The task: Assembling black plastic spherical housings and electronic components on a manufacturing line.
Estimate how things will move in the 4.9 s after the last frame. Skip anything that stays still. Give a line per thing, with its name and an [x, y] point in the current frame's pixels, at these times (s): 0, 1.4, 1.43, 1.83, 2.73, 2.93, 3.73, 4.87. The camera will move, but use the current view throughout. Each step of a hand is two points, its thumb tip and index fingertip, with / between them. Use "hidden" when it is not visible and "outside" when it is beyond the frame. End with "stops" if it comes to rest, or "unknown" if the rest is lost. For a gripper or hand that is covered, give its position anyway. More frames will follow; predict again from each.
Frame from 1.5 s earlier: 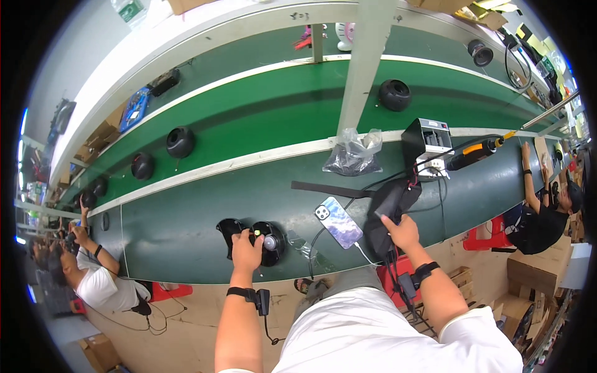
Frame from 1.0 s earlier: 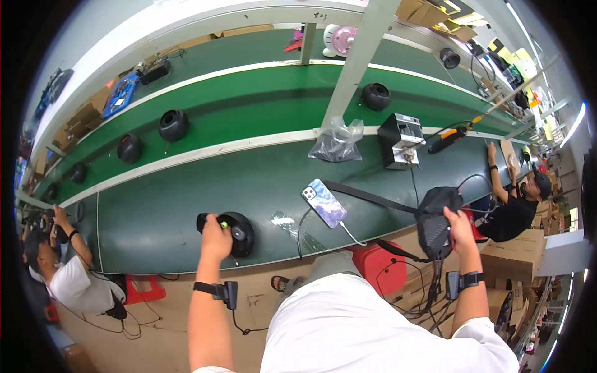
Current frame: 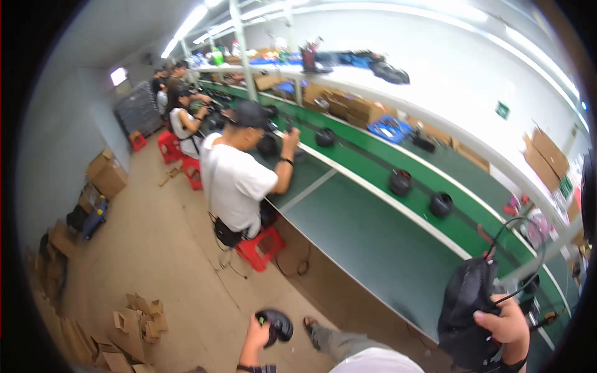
black fabric pouch with strap and cables: [466, 312] [180, 210] [179, 209] [168, 185] [171, 154] [172, 148] [171, 157] [160, 146]
black spherical housing with speaker and wires: [277, 325] hidden hidden hidden hidden hidden [158, 117] [194, 114]
black plastic dome cover: [266, 336] hidden hidden hidden hidden hidden [156, 124] [198, 114]
left hand: [269, 323]/[257, 314] [134, 295]/[132, 295] [133, 292]/[131, 292] [132, 241]/[132, 241] [159, 153]/[162, 156] [161, 145]/[164, 148] [159, 121]/[162, 119] [197, 118]/[199, 115]
right hand: [478, 320]/[487, 316] [174, 221]/[180, 222] [174, 219]/[180, 221] [162, 193]/[168, 194] [161, 158]/[164, 160] [162, 151]/[165, 153] [165, 158]/[168, 161] [157, 142]/[157, 150]

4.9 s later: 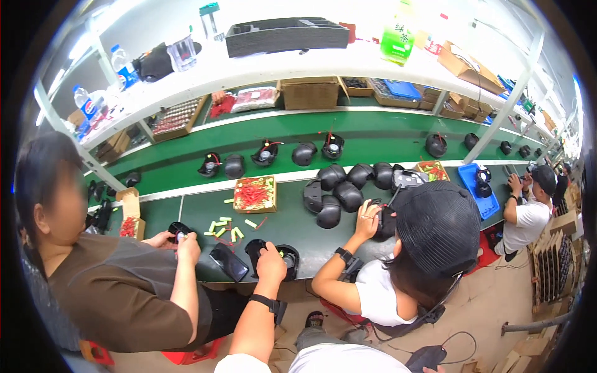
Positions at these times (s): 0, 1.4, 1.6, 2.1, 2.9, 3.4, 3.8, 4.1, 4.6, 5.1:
black fabric pouch with strap and cables: [426, 359] [414, 363] [412, 363] [410, 367] [411, 366] [410, 363] [410, 364] outside outside outside
black spherical housing with speaker and wires: [285, 262] [291, 245] [291, 245] [291, 245] [291, 245] [291, 245] [291, 245] [291, 245] [291, 245] hidden
black plastic dome cover: [257, 252] [255, 262] [264, 271] [267, 261] [252, 252] [259, 256] [259, 256] [262, 251] hidden hidden
left hand: [277, 260]/[269, 249] [269, 270]/[244, 257] [267, 268]/[249, 262] [278, 270]/[248, 258] [237, 250]/[254, 246] [270, 265]/[248, 252] [269, 277]/[260, 256] [267, 272]/[266, 253] [264, 299]/[259, 294] [427, 366]/[427, 356]
right hand: [426, 367]/[428, 365] [412, 369]/[414, 371] [410, 370]/[413, 371] outside outside outside outside outside outside outside

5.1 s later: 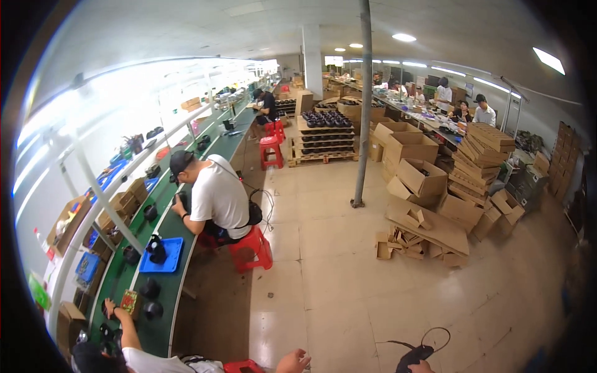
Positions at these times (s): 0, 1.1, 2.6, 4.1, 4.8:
black fabric pouch with strap and cables: [413, 359] hidden [321, 145] [299, 116] [289, 118]
left hand: [309, 361]/[301, 356] [299, 249]/[294, 252] [264, 166]/[262, 170] [267, 147]/[264, 150] [265, 140]/[264, 143]
right hand: [407, 366]/[408, 364] [381, 257]/[386, 261] [321, 143]/[322, 145] [299, 114]/[300, 116] [289, 117]/[290, 118]

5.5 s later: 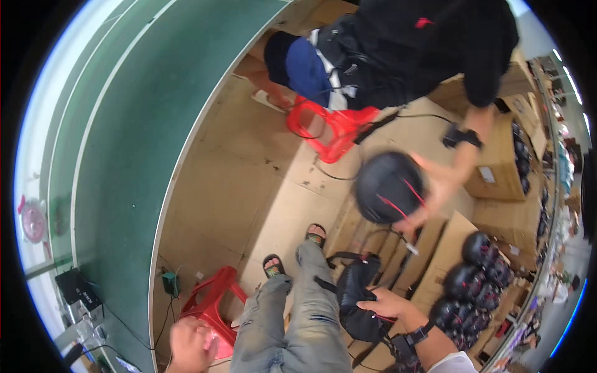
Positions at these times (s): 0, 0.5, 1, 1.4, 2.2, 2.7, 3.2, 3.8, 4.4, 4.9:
black fabric pouch with strap and cables: [360, 298] [333, 283] [279, 245] [270, 230] [278, 228] stops
white charger plug with cable: [200, 276] [200, 276] hidden hidden [103, 215] stops
left hand: [215, 339]/[210, 329] [208, 284]/[205, 286] [204, 269]/[198, 265] [194, 279]/[190, 279] [105, 215]/[103, 216] [102, 221]/[102, 220] [96, 218]/[98, 215] [105, 211]/[102, 215] [107, 213]/[91, 205] [104, 213]/[95, 206]
right hand: [357, 313]/[356, 307] [334, 290]/[338, 283] [281, 261]/[282, 264] [274, 242]/[275, 231] [282, 235]/[280, 226] [285, 235]/[283, 226] [279, 234]/[276, 227] [281, 233]/[283, 223] [282, 233]/[284, 220] [280, 235]/[279, 222]

